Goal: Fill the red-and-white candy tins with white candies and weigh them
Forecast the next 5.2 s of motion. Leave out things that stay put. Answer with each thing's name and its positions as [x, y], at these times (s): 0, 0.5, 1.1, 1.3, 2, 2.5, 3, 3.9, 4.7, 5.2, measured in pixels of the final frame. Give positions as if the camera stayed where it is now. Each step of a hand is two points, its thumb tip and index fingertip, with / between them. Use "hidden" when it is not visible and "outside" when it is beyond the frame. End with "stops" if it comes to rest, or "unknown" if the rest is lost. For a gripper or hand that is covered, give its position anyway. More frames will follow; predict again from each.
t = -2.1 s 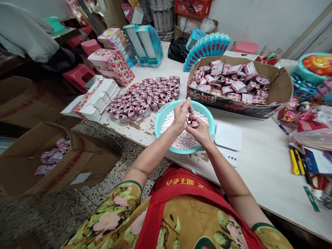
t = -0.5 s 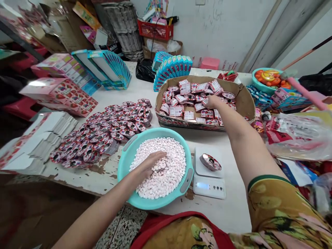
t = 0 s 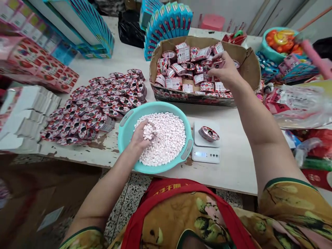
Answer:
red-and-white candy tin: [217, 64] [165, 134] [163, 133] [165, 134] [167, 136] [176, 164] [218, 169] [224, 166] [227, 165] [231, 165]
left hand: [148, 118]/[149, 123] [135, 104]/[144, 118] [145, 105]/[149, 118] [144, 105]/[151, 119] [160, 113]/[160, 125] [154, 134]/[156, 134] [161, 140]/[161, 138] [207, 132]/[208, 134] [209, 130]/[213, 132] [188, 124]/[184, 126]
right hand: [218, 60]/[213, 70] [156, 143]/[158, 131] [153, 140]/[155, 128] [155, 140]/[156, 130] [157, 141]/[159, 134] [168, 177]/[168, 157] [212, 173]/[213, 162] [221, 167]/[222, 157] [224, 165]/[225, 157] [227, 165]/[230, 157]

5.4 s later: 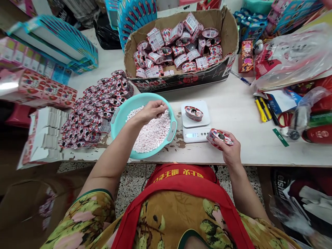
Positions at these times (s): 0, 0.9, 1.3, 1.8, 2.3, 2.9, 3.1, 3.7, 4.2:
red-and-white candy tin: [193, 113] [182, 94] hidden hidden hidden hidden hidden hidden hidden
red-and-white candy tin: [219, 138] [212, 118] [196, 111] [195, 111] [195, 111] [194, 109] [164, 111] [154, 122] [155, 121]
left hand: [171, 108]/[166, 111] [173, 100]/[176, 99] [90, 127]/[89, 133] [95, 133]/[93, 138] [115, 121]/[114, 125] [147, 122]/[146, 123] [119, 106]/[127, 119] [113, 95]/[131, 112] [111, 95]/[129, 110]
right hand: [214, 139]/[218, 132] [206, 119]/[213, 111] [191, 114]/[195, 105] [218, 117]/[222, 113] [219, 121]/[222, 117] [190, 111]/[195, 105] [161, 119]/[165, 108] [149, 127]/[149, 120] [150, 127]/[150, 119]

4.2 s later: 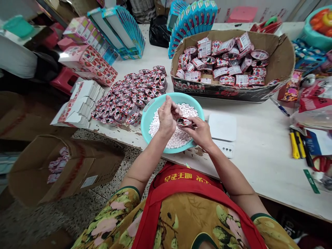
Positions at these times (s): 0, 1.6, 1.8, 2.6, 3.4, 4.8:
red-and-white candy tin: [185, 123] [222, 127] [222, 127] [222, 127] [222, 127] [211, 97]
red-and-white candy tin: hidden hidden [287, 43] [263, 152] [265, 156] [258, 154]
left hand: [167, 90]/[173, 107] [178, 129]/[179, 128] [174, 125]/[174, 124] [174, 117]/[171, 117] [222, 124]/[225, 127] [203, 103]/[205, 93]

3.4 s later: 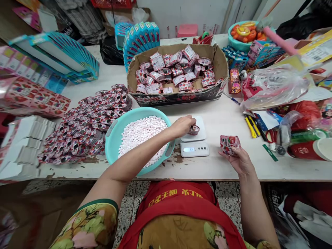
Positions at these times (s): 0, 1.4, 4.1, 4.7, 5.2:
red-and-white candy tin: [193, 129] [168, 105] hidden hidden hidden
red-and-white candy tin: [229, 145] [224, 145] [153, 138] [142, 135] [151, 128]
left hand: [189, 126]/[193, 128] [161, 113]/[161, 103] [117, 118]/[127, 122] [121, 120]/[129, 121] [116, 118]/[122, 124]
right hand: [231, 147]/[230, 142] [224, 147]/[227, 144] [145, 144]/[150, 132] [138, 137]/[142, 129] [146, 133]/[148, 120]

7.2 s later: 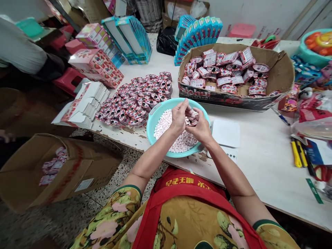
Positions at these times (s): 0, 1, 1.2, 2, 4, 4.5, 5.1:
red-and-white candy tin: [192, 118] [201, 124] [193, 126] [233, 126] [231, 131] stops
red-and-white candy tin: hidden hidden hidden hidden [210, 118] [199, 121] [181, 125]
left hand: [185, 92]/[188, 108] [183, 116]/[179, 120] [176, 106]/[175, 112] [183, 121]/[181, 115] [172, 117]/[175, 117] [171, 102]/[173, 109] [172, 101]/[172, 110]
right hand: [184, 126]/[191, 109] [194, 126]/[201, 115] [187, 128]/[193, 116] [222, 125]/[235, 116] [213, 119]/[212, 111] [192, 122]/[196, 113] [174, 130]/[175, 124]

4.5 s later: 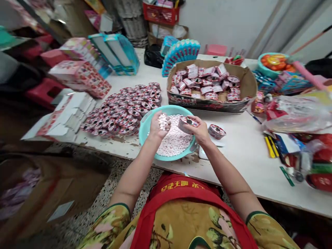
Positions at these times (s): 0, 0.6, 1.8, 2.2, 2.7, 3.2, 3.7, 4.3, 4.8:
red-and-white candy tin: [216, 131] [216, 131] [216, 131] [216, 131] [219, 134] [172, 122] [183, 127] [252, 144] [220, 136]
red-and-white candy tin: [188, 124] [173, 130] [178, 127] [185, 129] [249, 137] [216, 132] [217, 132] [219, 131] [205, 111]
left hand: [162, 109]/[164, 115] [163, 108]/[163, 116] [172, 102]/[173, 114] [167, 105]/[169, 112] [214, 134]/[220, 131] [171, 110]/[174, 115] [180, 111]/[179, 117] [207, 132]/[215, 125] [201, 105]/[199, 104]
right hand: [183, 126]/[186, 118] [166, 134]/[166, 130] [173, 131]/[173, 125] [178, 133]/[180, 124] [245, 136]/[254, 132] [215, 130]/[223, 123] [181, 128]/[182, 125] [249, 146]/[254, 140] [216, 139]/[221, 134]

